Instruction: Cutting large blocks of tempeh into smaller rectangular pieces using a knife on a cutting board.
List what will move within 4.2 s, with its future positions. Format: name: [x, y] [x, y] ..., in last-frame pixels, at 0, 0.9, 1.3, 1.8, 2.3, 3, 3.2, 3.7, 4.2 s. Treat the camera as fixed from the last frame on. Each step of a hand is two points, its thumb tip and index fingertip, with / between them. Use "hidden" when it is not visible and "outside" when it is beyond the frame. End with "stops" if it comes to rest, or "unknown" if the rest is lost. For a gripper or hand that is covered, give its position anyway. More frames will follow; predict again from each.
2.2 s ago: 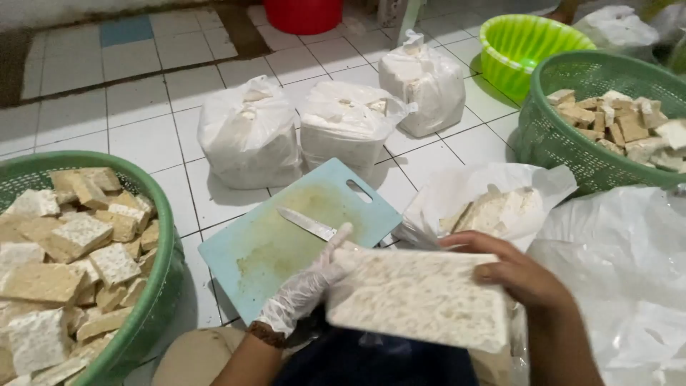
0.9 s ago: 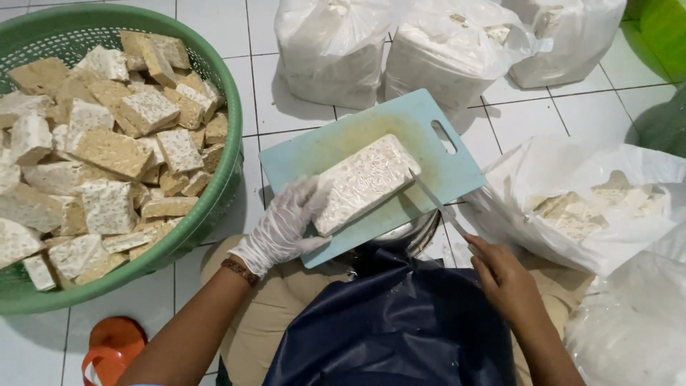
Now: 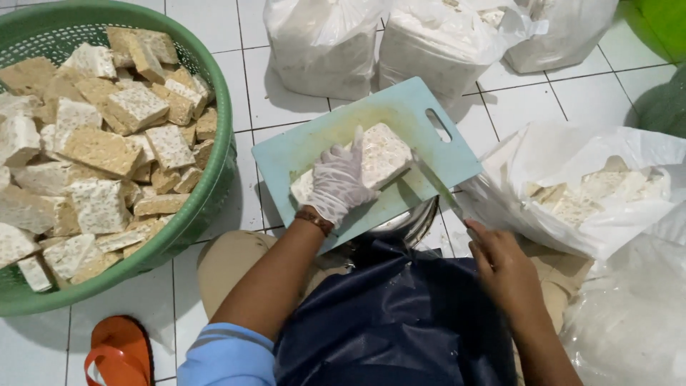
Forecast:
white-handled kitchen knife: [442, 191] [429, 222] [430, 190] [543, 152] [412, 138] [449, 224] [444, 226] [392, 198] [414, 186]
large tempeh block: [356, 167] [350, 166] [352, 162] [348, 168] [344, 176] [356, 179] [348, 177] [338, 168] [338, 173]
clear plastic wrapper: [364, 164] [350, 166] [368, 158] [368, 166] [382, 173] [405, 215] [401, 221] [378, 217] [377, 219]
left hand: [381, 199]/[357, 127] [397, 245]/[399, 234] [389, 190]/[367, 123] [376, 198]/[366, 134] [389, 148]/[389, 152] [411, 226]/[407, 220] [382, 215]/[379, 215] [378, 208]/[376, 210] [362, 211]/[356, 212]
right hand: [472, 250]/[468, 221] [459, 279]/[452, 250] [452, 245]/[447, 218] [554, 208]/[555, 185] [404, 170]/[416, 154] [422, 243]/[429, 231] [438, 255]/[435, 238] [394, 226]/[389, 219] [410, 221]/[416, 204]

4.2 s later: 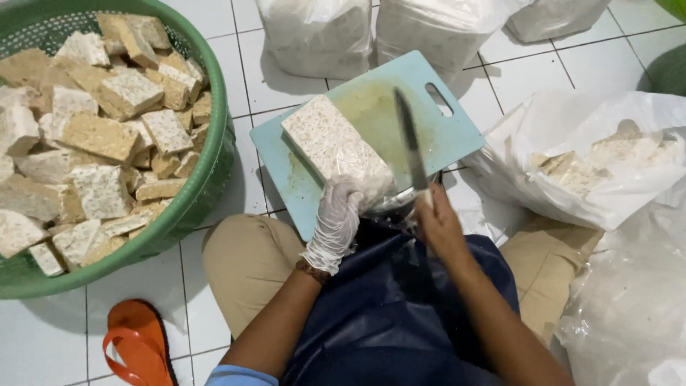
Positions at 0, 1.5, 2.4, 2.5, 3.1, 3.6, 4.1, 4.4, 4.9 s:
large tempeh block: [337, 150] [334, 159] [356, 167] [364, 170] [331, 125] [374, 143] [305, 139] [313, 142] [269, 100]
clear plastic wrapper: [377, 195] [386, 221] [376, 198] [374, 175] [336, 114] [364, 128] [327, 163] [333, 172] outside
left hand: [363, 189]/[357, 190] [376, 187]/[372, 156] [318, 171]/[306, 172] [323, 162]/[303, 142] [309, 131]/[302, 125] [385, 186]/[354, 106] [318, 141]/[264, 107] [322, 133]/[287, 119] [275, 78]/[289, 75]
right hand: [411, 196]/[418, 180] [404, 216]/[397, 209] [408, 168]/[409, 161] [420, 148]/[420, 143] [376, 105]/[381, 110] [357, 162]/[357, 159] [341, 141]/[348, 140] [350, 174]/[357, 177] outside

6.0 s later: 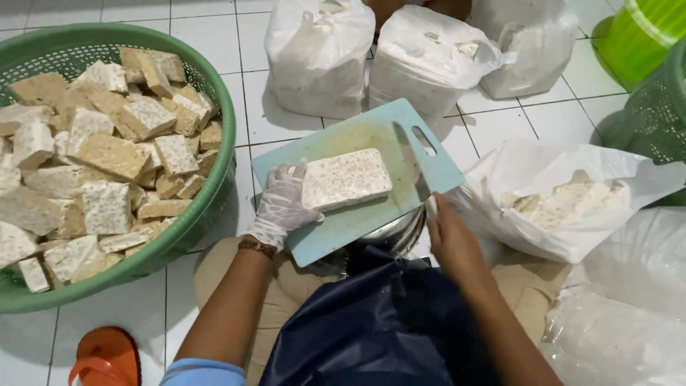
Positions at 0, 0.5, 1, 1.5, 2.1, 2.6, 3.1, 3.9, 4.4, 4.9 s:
white-handled kitchen knife: [416, 172] [361, 172] [358, 160] [328, 166] [309, 172] [342, 181] [316, 167] [314, 174] [298, 182] [311, 204]
cut tempeh piece: hidden hidden hidden hidden hidden [333, 181] [319, 184] [320, 191] [320, 194] [325, 193]
left hand: [322, 214]/[305, 161] [325, 231]/[295, 177] [327, 228]/[295, 174] [325, 234]/[292, 180] [324, 227]/[291, 180] [342, 209]/[324, 152] [326, 208]/[302, 167] [340, 211]/[299, 170] [337, 213]/[299, 176] [343, 188]/[330, 168]
right hand: [428, 222]/[437, 191] [389, 236]/[387, 202] [390, 236]/[383, 198] [374, 240]/[370, 204] [354, 250]/[351, 212] [382, 234]/[379, 200] [358, 232]/[352, 197] [363, 238]/[358, 201] [356, 249]/[346, 212] [356, 254]/[341, 215]

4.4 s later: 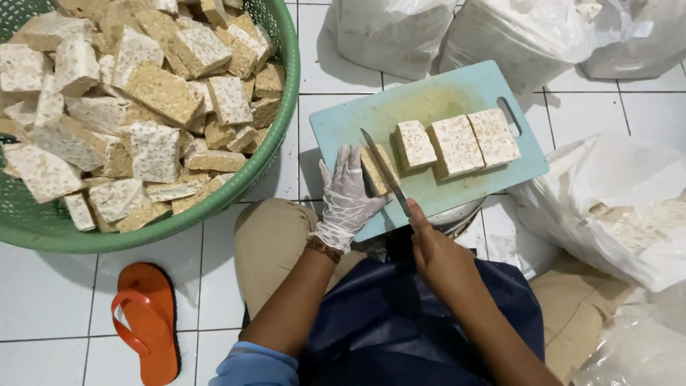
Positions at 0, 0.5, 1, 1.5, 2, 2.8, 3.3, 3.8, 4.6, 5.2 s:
white-handled kitchen knife: [387, 175] [392, 197] [484, 192] [447, 186] [424, 164] [501, 201] [509, 174] [457, 153] [454, 166] [421, 166]
cut tempeh piece: [415, 145] [415, 145] [415, 145] [414, 151] [406, 156] [267, 37] hidden hidden hidden hidden
cut tempeh piece: [456, 147] [456, 147] [456, 147] [456, 147] [456, 147] [456, 147] [455, 150] [432, 144] [434, 145] [410, 156]
left hand: [393, 196]/[357, 146] [408, 170]/[394, 144] [175, 48]/outside [427, 176]/[411, 108] [402, 152]/[383, 127] [269, 51]/[247, 38] [448, 181]/[457, 119] [421, 167]/[412, 123] [442, 162]/[430, 97] [417, 183]/[389, 115]
right hand: [416, 245]/[411, 201] [413, 248]/[403, 203] [507, 260]/[507, 209] [464, 245]/[464, 205] [443, 228]/[443, 188] [529, 268]/[528, 218] [515, 233]/[526, 194] [472, 213]/[476, 176] [460, 214]/[462, 176] [441, 231]/[439, 190]

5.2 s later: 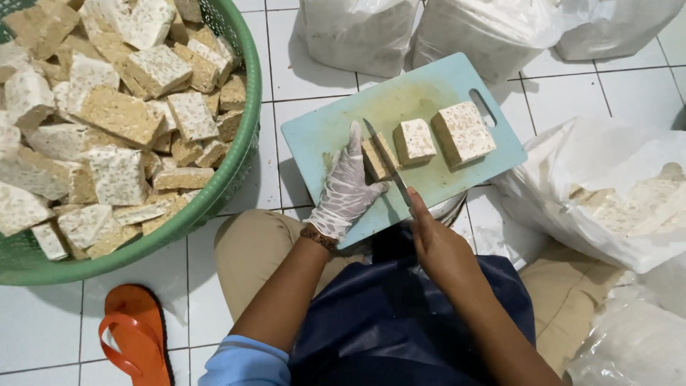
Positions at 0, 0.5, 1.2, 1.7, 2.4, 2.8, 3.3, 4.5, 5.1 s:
white-handled kitchen knife: [390, 166] [412, 211] [459, 182] [445, 160] [456, 207] [496, 179] [495, 215] [453, 151] [410, 163]
cut tempeh piece: [463, 134] [463, 134] [463, 134] [463, 134] [463, 134] [463, 134] [453, 137] [437, 143] [396, 156]
left hand: [390, 183]/[355, 117] [371, 169]/[384, 149] [426, 167]/[420, 108] [417, 140]/[405, 114] [405, 148]/[405, 137] [240, 44]/outside [470, 157]/[436, 95] [441, 170]/[436, 109] [412, 183]/[380, 133]
right hand: [414, 231]/[411, 190] [446, 275]/[435, 228] [470, 238]/[474, 194] [463, 222]/[465, 181] [483, 269]/[480, 228] [518, 242]/[521, 198] [517, 270]/[515, 229] [455, 202]/[460, 168] [426, 231]/[426, 188]

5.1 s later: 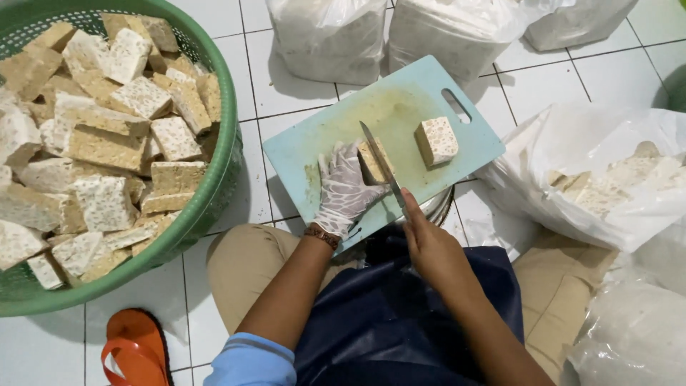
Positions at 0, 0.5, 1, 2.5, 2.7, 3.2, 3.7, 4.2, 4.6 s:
white-handled kitchen knife: [384, 166] [382, 190] [464, 180] [484, 156] [487, 182] [464, 185] [409, 178] [421, 184] [426, 175]
cut tempeh piece: [375, 161] [380, 166] [154, 84] hidden hidden hidden hidden hidden hidden
cut tempeh piece: [436, 142] [436, 142] [436, 142] [467, 130] [465, 121] [315, 73] hidden hidden hidden
left hand: [393, 186]/[358, 140] [381, 175]/[392, 140] [187, 80]/[129, 33] [473, 118]/[460, 102] [489, 131]/[458, 110] [377, 126]/[371, 114] [75, 158]/[44, 161] [106, 203]/[15, 172] [122, 66]/[107, 59]
right hand: [405, 231]/[403, 189] [398, 234]/[391, 195] [487, 248]/[489, 201] [479, 194]/[483, 164] [470, 222]/[474, 170] [468, 241]/[474, 201] [429, 226]/[436, 188] [440, 229]/[452, 188] [442, 219]/[458, 179]

